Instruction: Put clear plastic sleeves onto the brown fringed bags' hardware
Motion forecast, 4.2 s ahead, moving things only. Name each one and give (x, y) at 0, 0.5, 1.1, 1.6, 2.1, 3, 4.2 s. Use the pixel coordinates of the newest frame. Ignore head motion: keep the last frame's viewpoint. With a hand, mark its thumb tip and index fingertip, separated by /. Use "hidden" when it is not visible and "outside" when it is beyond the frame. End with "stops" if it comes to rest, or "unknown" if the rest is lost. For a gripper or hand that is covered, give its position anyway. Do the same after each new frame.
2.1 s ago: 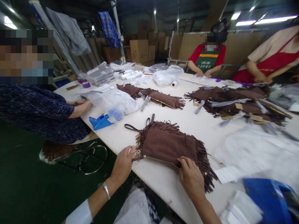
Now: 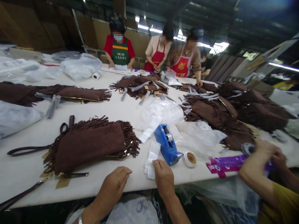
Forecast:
small clear plastic sleeve: hidden (153, 166) (154, 163) (148, 181) (111, 192) outside (28, 217)
brown fringed bag: (91, 146) (91, 146) (91, 146) (91, 146) (91, 146) (91, 145) (81, 147)
left hand: (127, 175)/(132, 174) (150, 169)/(153, 160) (153, 165)/(156, 158) (141, 160)/(146, 156) (107, 190)/(105, 195) outside (14, 222)/outside
right hand: (155, 166)/(152, 164) (155, 161)/(159, 168) (158, 167)/(155, 171) (158, 176)/(160, 182) (117, 182)/(120, 185) (68, 179)/(70, 176) (45, 194)/(57, 190)

